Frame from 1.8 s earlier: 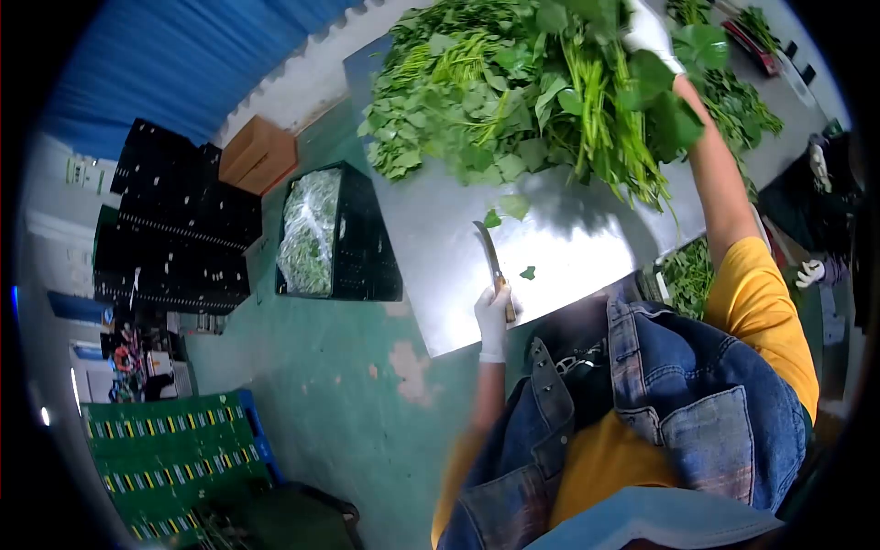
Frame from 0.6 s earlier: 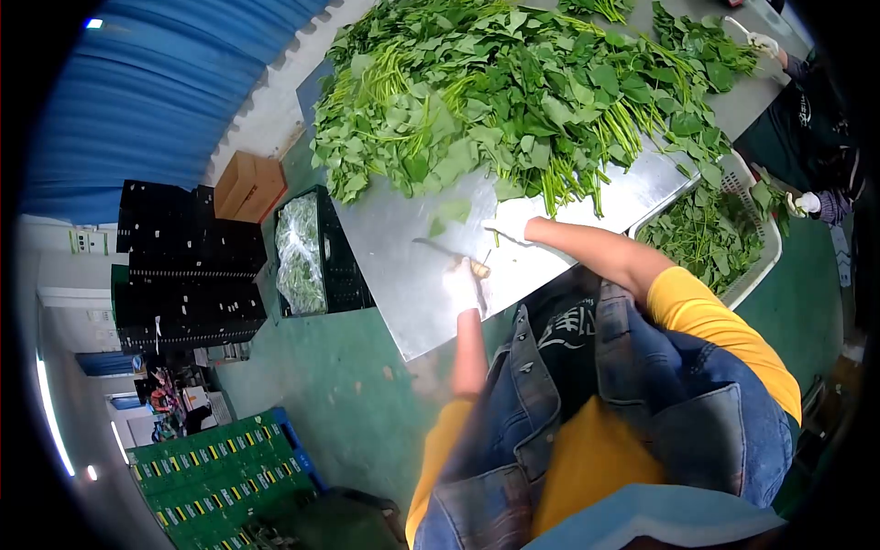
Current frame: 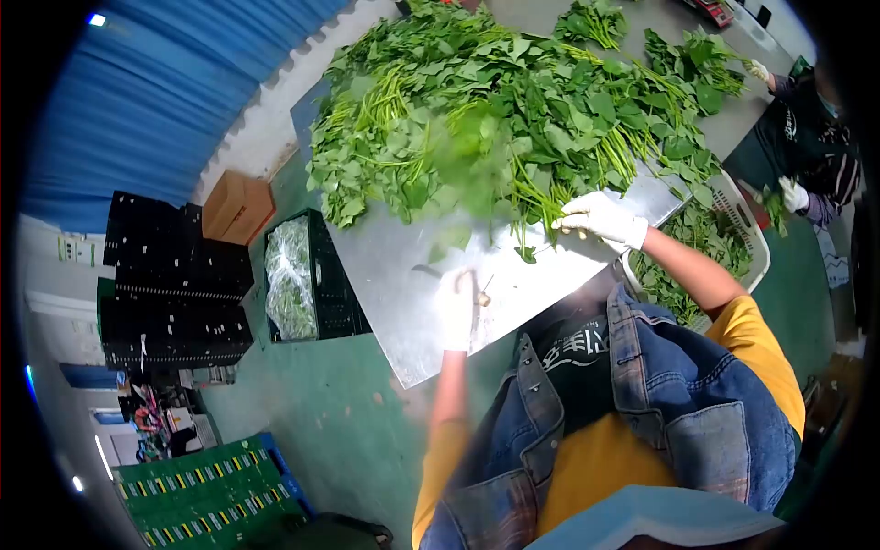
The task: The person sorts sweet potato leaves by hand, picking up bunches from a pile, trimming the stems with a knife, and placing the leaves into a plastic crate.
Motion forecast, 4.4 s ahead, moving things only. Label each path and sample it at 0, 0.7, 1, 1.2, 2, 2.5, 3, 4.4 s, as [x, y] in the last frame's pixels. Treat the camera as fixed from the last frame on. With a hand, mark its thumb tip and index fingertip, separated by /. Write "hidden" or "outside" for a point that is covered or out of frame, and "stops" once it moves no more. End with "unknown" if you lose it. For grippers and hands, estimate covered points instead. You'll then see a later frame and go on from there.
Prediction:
leafy sweet potato sprig: [492, 168] [542, 137] [539, 143] [536, 161] [524, 142] [523, 139] [503, 153] [526, 146]
left hand: [468, 277]/[467, 269] [584, 203]/[587, 202] [582, 200]/[587, 194] [586, 192]/[589, 189] [563, 165]/[565, 166] [554, 177]/[551, 168] [547, 190]/[542, 183] [588, 187]/[585, 180]
right hand: [563, 229]/[557, 228] [596, 240]/[592, 234] [596, 223]/[594, 188] [602, 224]/[605, 176] [668, 238]/[664, 241] [646, 161]/[651, 158] [649, 150]/[641, 156] [585, 173]/[573, 179]

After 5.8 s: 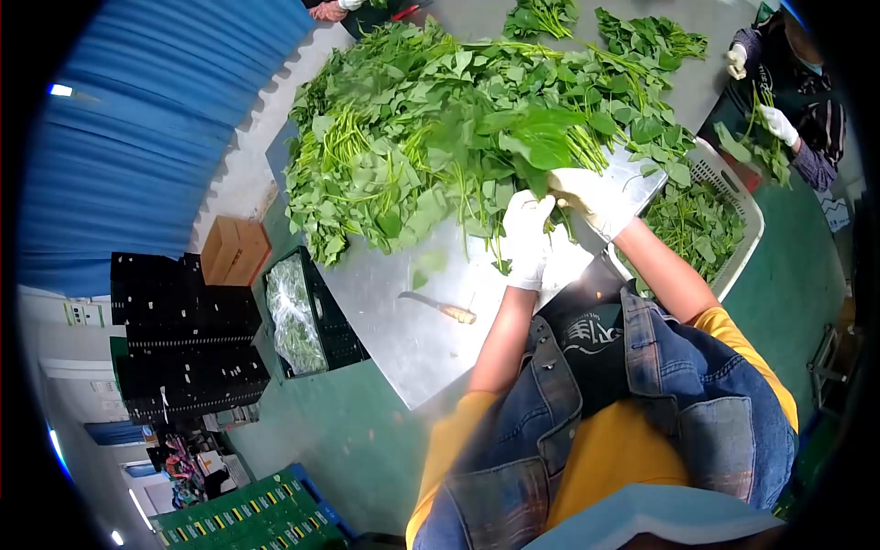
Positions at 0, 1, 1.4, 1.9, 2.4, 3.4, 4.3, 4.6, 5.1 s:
leafy sweet potato sprig: [488, 162] [445, 173] [499, 157] [407, 205] [415, 210] hidden hidden hidden hidden
leafy sweet potato sprig: hidden hidden hidden hidden hidden [443, 195] [448, 193] [447, 207] [476, 203]
left hand: [548, 201]/[542, 197] [480, 190]/[486, 190] [549, 196]/[549, 187] [454, 224]/[458, 220] [467, 212]/[464, 205] [472, 254]/[484, 249] [486, 234]/[485, 222] [498, 239]/[499, 229] [536, 241]/[533, 234]
right hand: [555, 183]/[540, 182] [635, 235]/[634, 230] [544, 182]/[535, 176] [627, 241]/[629, 239] [668, 196]/[670, 184] [456, 223]/[451, 228] [509, 229]/[499, 220] [506, 246]/[501, 244] [551, 234]/[547, 228]

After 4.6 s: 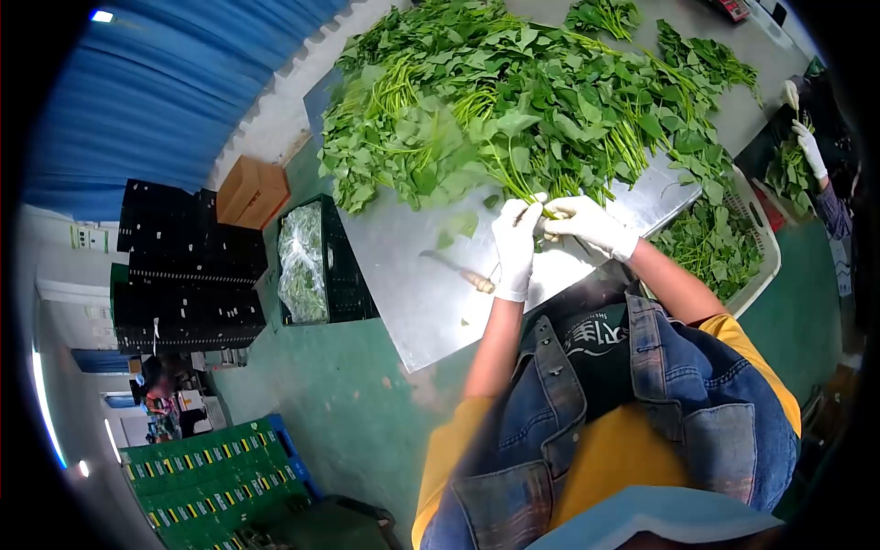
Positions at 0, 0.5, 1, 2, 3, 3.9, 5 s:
leafy sweet potato sprig: [498, 168] [528, 169] [467, 176] hidden hidden hidden hidden
leafy sweet potato sprig: hidden hidden hidden [492, 150] [605, 158] [477, 159] hidden
left hand: [541, 210]/[543, 201] [583, 216]/[580, 209] [504, 202]/[504, 203] [514, 202]/[517, 196] [600, 214]/[597, 205] [516, 193]/[515, 185] [588, 182]/[540, 166]
right hand: [550, 217]/[545, 215] [594, 216]/[590, 209] [703, 264]/[709, 252] [533, 205]/[522, 196] [612, 248]/[608, 236] [585, 226]/[580, 219] [717, 252]/[725, 240]

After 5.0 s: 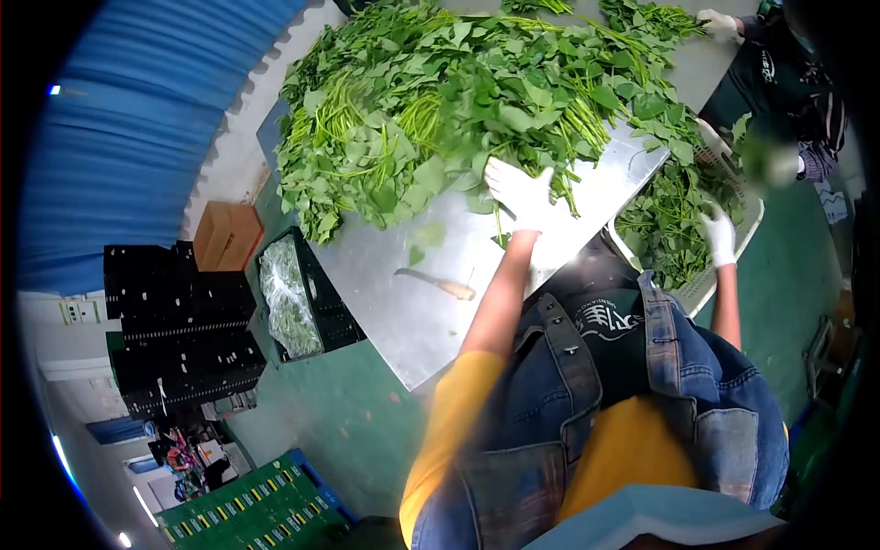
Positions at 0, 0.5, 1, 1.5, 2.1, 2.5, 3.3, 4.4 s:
large bunch of sweet potato leaves: [523, 137] [499, 136] [423, 148] [430, 186] stops
small bunch of sweet potato stems: hidden hidden hidden hidden hidden [488, 119] [459, 69] [550, 56]
left hand: [551, 169]/[498, 162] [495, 164]/[495, 159] [434, 195]/[443, 188] [462, 249]/[459, 242] [482, 249]/[475, 243] [477, 266]/[470, 259] [466, 271]/[458, 263] [494, 164]/[488, 157]
right hand: [700, 214]/[706, 200] [544, 146]/[554, 124] [484, 187]/[474, 152] [567, 125]/[580, 88] [500, 206]/[481, 175] [522, 157]/[517, 152] [518, 90]/[507, 99] [596, 139]/[582, 143]

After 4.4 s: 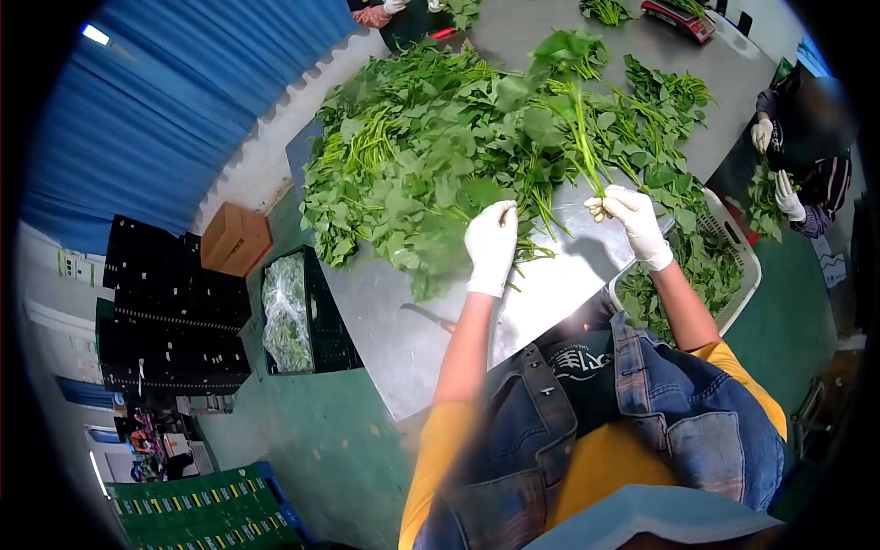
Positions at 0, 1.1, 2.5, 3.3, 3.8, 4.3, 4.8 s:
small bunch of sweet potato stems: [575, 124] [507, 190] [471, 173] [499, 192] [458, 197] [442, 240] [460, 222]
long-stemmed sweet potato sprig: hidden hidden hidden hidden [597, 156] [577, 143] [521, 147]
left hand: [512, 216]/[507, 209] [519, 201]/[522, 210] [518, 196]/[514, 187] [541, 219]/[547, 213] [474, 223]/[482, 214] [479, 236]/[489, 226] [510, 227]/[511, 212]
right hand: [605, 202]/[593, 205] [593, 250]/[541, 241] [681, 237]/[656, 238] [545, 239]/[542, 238] [632, 198]/[627, 195] [575, 181]/[573, 180] [553, 222]/[545, 217]

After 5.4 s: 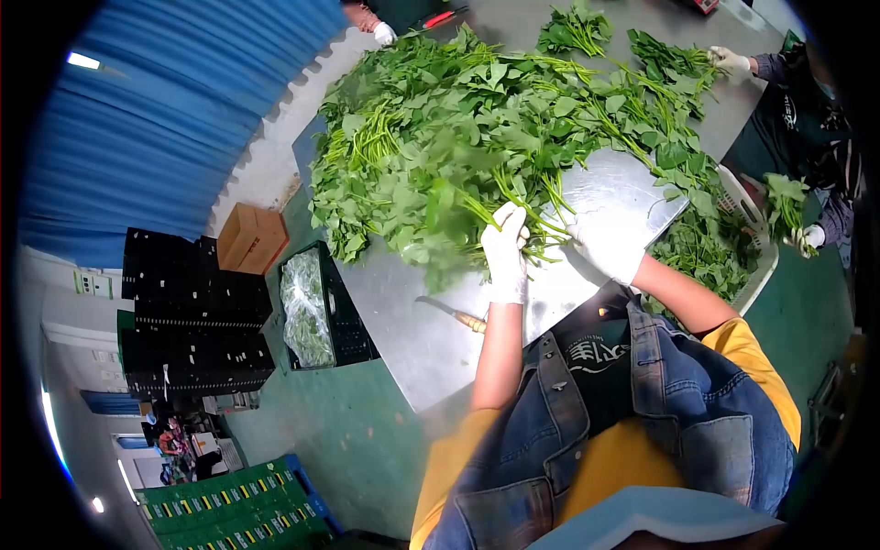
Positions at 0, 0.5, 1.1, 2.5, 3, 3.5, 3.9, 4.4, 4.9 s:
small bunch of sweet potato stems: [467, 203] [491, 205] [462, 208] [416, 279] [416, 264] [512, 211] [494, 212] [478, 221] [475, 235]
long-stemmed sweet potato sprig: hidden hidden hidden hidden hidden hidden hidden [609, 132] [543, 157]
left hand: [522, 208]/[519, 203] [535, 211]/[535, 217] [489, 224]/[492, 219] [460, 265]/[451, 262] [481, 256]/[462, 250] [571, 242]/[571, 230] [576, 238]/[581, 228] [529, 245]/[528, 235] [540, 217]/[544, 204]
right hand: [574, 244]/[576, 236] [559, 226]/[549, 223] [674, 235]/[673, 221] [519, 170]/[522, 171] [586, 168]/[585, 153] [561, 270]/[560, 256] [677, 233]/[668, 233] [636, 165]/[638, 164] [590, 221]/[585, 222]

